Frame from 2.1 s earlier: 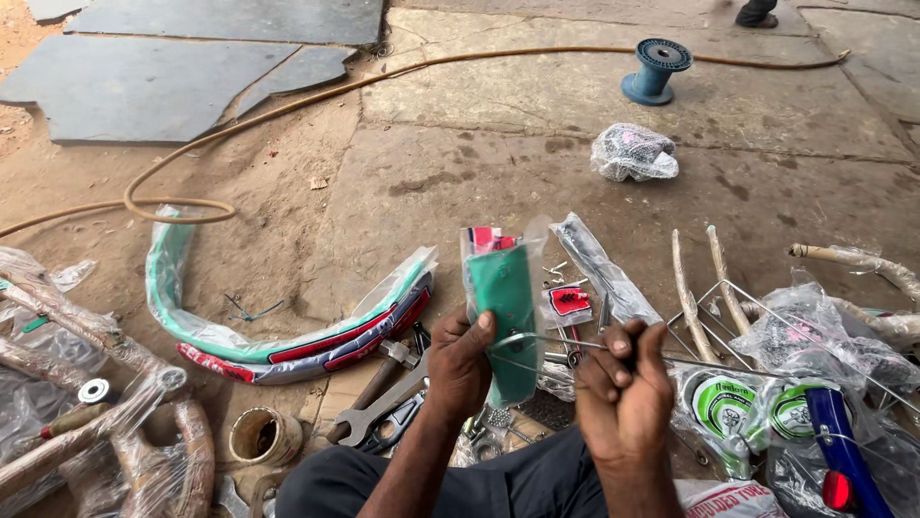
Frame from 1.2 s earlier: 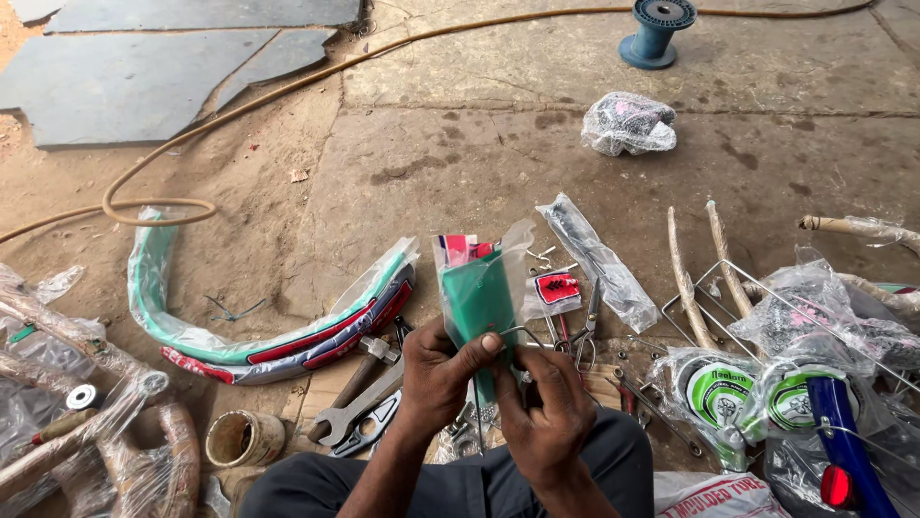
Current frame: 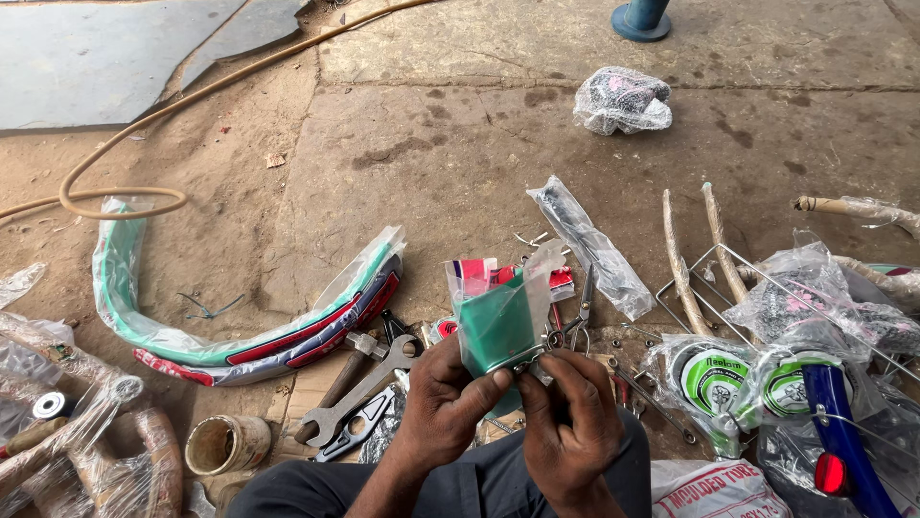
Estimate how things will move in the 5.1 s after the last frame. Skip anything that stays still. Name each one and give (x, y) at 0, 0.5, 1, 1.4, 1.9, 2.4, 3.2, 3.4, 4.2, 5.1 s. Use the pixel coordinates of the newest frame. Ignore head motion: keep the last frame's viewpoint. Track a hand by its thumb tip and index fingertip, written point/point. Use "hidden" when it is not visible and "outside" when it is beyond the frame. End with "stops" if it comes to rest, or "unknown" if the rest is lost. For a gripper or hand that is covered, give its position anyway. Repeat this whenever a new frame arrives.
green mudguard in plastic wrap: (497, 325) (486, 279) (454, 316) (428, 323) (420, 315) (410, 314) (434, 317) (439, 317) (443, 320) (432, 316)
bent metal wire mudguard stay: (529, 354) (516, 308) (479, 343) (452, 354) (438, 351) (423, 349) (456, 351) stops
left hand: (502, 374)/(509, 357) (490, 331)/(498, 320) (445, 375)/(464, 342) (420, 380)/(446, 351) (411, 371)/(431, 340) (415, 372)/(425, 344) (433, 371)/(438, 350) (438, 372)/(442, 349) (428, 368)/(440, 341) (422, 364)/(434, 342)
right hand: (528, 372)/(551, 351) (522, 338)/(537, 310) (484, 363)/(500, 341) (453, 376)/(468, 355) (448, 367)/(460, 337) (436, 362)/(435, 335) (563, 403)/(554, 388) (544, 444)/(536, 424) (476, 386)/(486, 367) (459, 383)/(471, 363)

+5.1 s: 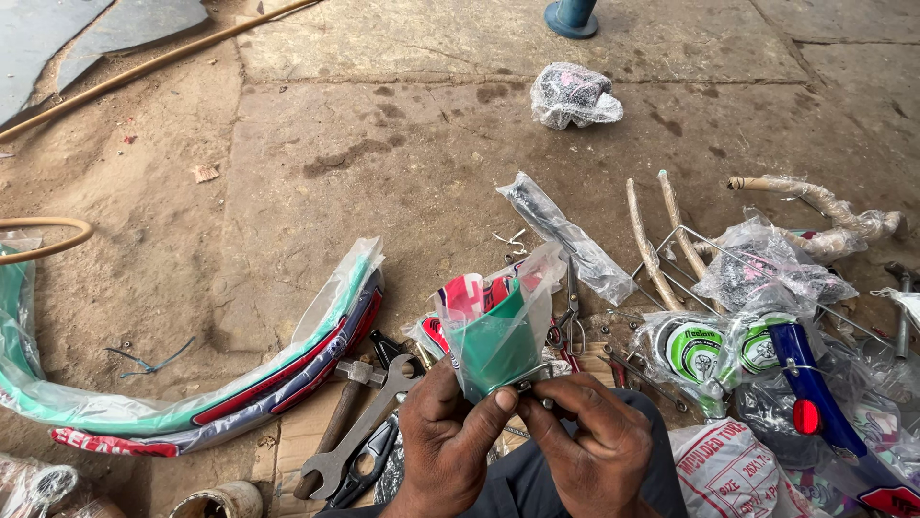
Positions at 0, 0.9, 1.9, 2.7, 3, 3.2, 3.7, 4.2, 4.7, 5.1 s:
green mudguard in plastic wrap: (492, 338) (492, 337) (519, 348) (494, 346) (517, 355) (530, 360) (539, 362) (544, 358) (544, 354) (546, 368)
bent metal wire mudguard stay: (535, 371) (541, 364) hidden (525, 377) (538, 391) (537, 401) (536, 410) (549, 405) (546, 403) hidden
left hand: (507, 395)/(505, 367) (503, 388)/(499, 364) (530, 407)/(518, 350) (520, 402)/(506, 361) (540, 406)/(524, 363) (546, 412)/(530, 359) (556, 416)/(543, 353) (559, 419)/(548, 350) (560, 419)/(548, 351) (568, 431)/(559, 378)
right hand: (526, 404)/(539, 381) (524, 399)/(532, 383) (561, 396)/(558, 375) (638, 384)/(615, 364) (576, 410)/(584, 387) (575, 412)/(575, 390) (558, 417)/(562, 395) (573, 408)/(573, 384) (573, 401)/(573, 378) (574, 413)/(581, 391)

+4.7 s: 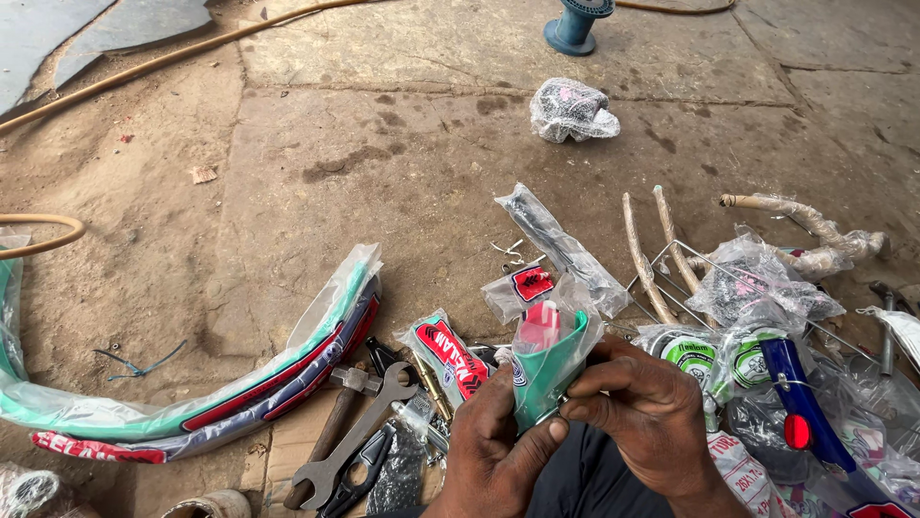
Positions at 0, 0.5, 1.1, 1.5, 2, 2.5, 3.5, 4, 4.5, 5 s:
green mudguard in plastic wrap: (548, 363) (549, 377) (552, 376) (526, 363) (506, 355) (492, 343) (477, 343) (472, 345) stops
bent metal wire mudguard stay: (549, 411) hidden hidden hidden (547, 355) (534, 351) hidden hidden hidden hidden
left hand: (565, 428)/(552, 360) (571, 440)/(562, 387) (567, 431)/(559, 392) (540, 417)/(542, 397) (527, 402)/(524, 378) (503, 393)/(509, 371) (498, 389)/(493, 355) (495, 389)/(484, 350) (485, 382)/(488, 358) (484, 386)/(477, 351)
right hand: (576, 411)/(576, 388) (577, 423)/(584, 401) (583, 413)/(592, 397) (558, 395)/(574, 383) (532, 378)/(554, 370) (530, 381)/(533, 367) (508, 371)/(525, 361) (498, 368)/(516, 357) (497, 356)/(520, 357) (497, 357)/(515, 352)

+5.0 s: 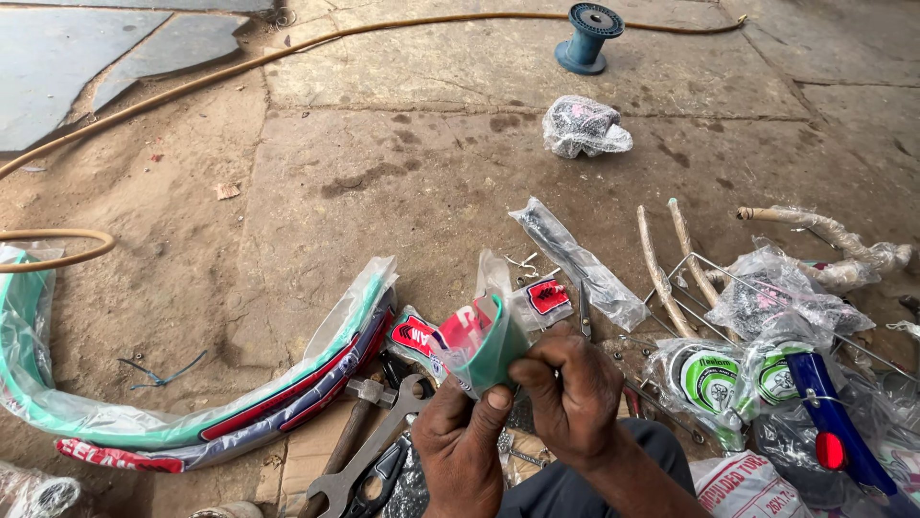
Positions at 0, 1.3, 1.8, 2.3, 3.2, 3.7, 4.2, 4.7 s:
green mudguard in plastic wrap: (484, 345) (466, 357) (444, 353) (435, 356) (425, 349) (418, 367) (516, 364) (554, 378)
bent metal wire mudguard stay: hidden (517, 361) (494, 361) (494, 363) (476, 377) (487, 373) (550, 391) hidden
long red screwdriver: hidden hidden hidden hidden hidden (568, 352) (665, 431) (663, 517)
left hand: (502, 391)/(495, 356) (504, 397)/(490, 368) (476, 396)/(466, 375) (463, 412)/(452, 374) (480, 397)/(452, 373) (474, 404)/(453, 382) (547, 407)/(526, 379) (576, 410)/(559, 375)
right hand: (515, 361)/(533, 356) (505, 384)/(520, 372) (502, 384)/(516, 370) (506, 370)/(514, 338) (537, 347)/(540, 327) (579, 388)/(587, 359) (694, 502)/(667, 432) outside

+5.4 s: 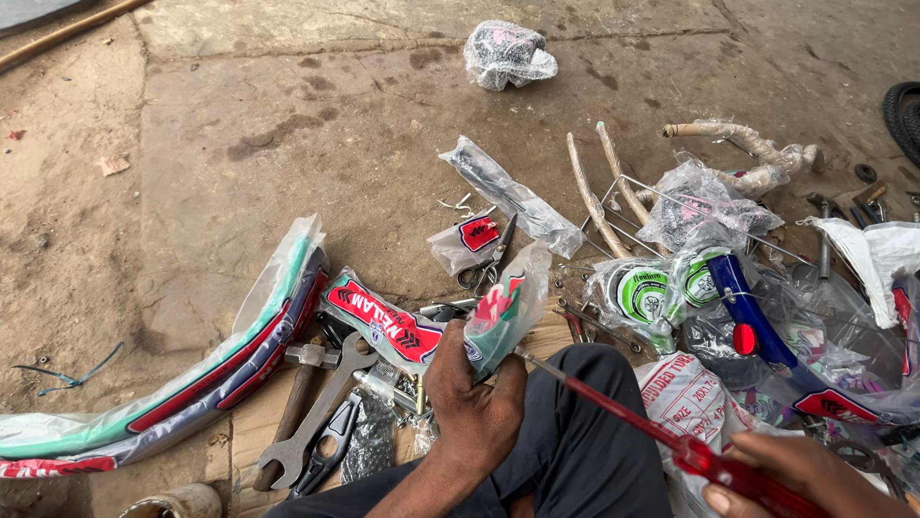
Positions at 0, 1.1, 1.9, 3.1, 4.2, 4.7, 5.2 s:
long red screwdriver: (650, 429) (656, 445) (625, 450) (623, 447) (626, 453) (627, 445) (629, 455)
right hand: (723, 502)/(724, 446) (738, 504)/(747, 448) (704, 515)/(686, 471) outside/(684, 486) (698, 500)/(696, 480) (704, 499)/(686, 450) outside/(694, 474)

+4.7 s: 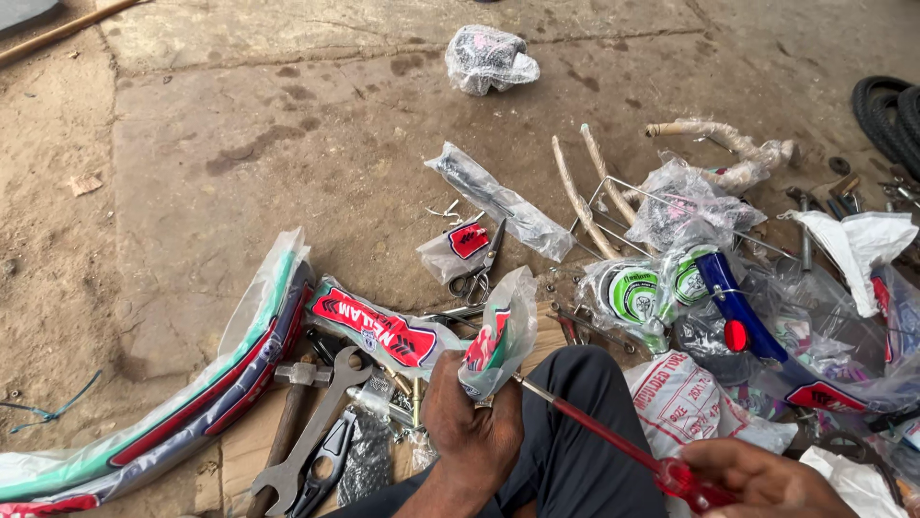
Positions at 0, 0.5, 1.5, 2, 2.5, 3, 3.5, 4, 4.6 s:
green mudguard in plastic wrap: (494, 342) (501, 345) (496, 344) (491, 346) (477, 342) (493, 349) (502, 341) (505, 343) (432, 329)
long red screwdriver: (628, 450) (630, 458) (627, 454) (620, 458) (626, 444) (623, 451) (619, 446) (614, 454) (496, 242)
left hand: (502, 371)/(492, 359) (511, 368)/(498, 359) (510, 373)/(489, 354) (508, 368)/(490, 360) (499, 367)/(487, 349) (502, 374)/(484, 363) (508, 373)/(496, 359) (507, 371)/(489, 358) (408, 342)/(427, 317)
right hand: (708, 502)/(686, 452) outside/(694, 474) (695, 517)/(674, 477) outside/(675, 483) (709, 494)/(703, 444) (695, 497)/(690, 444) (707, 477)/(682, 458) (709, 500)/(673, 469) (476, 344)/(471, 316)

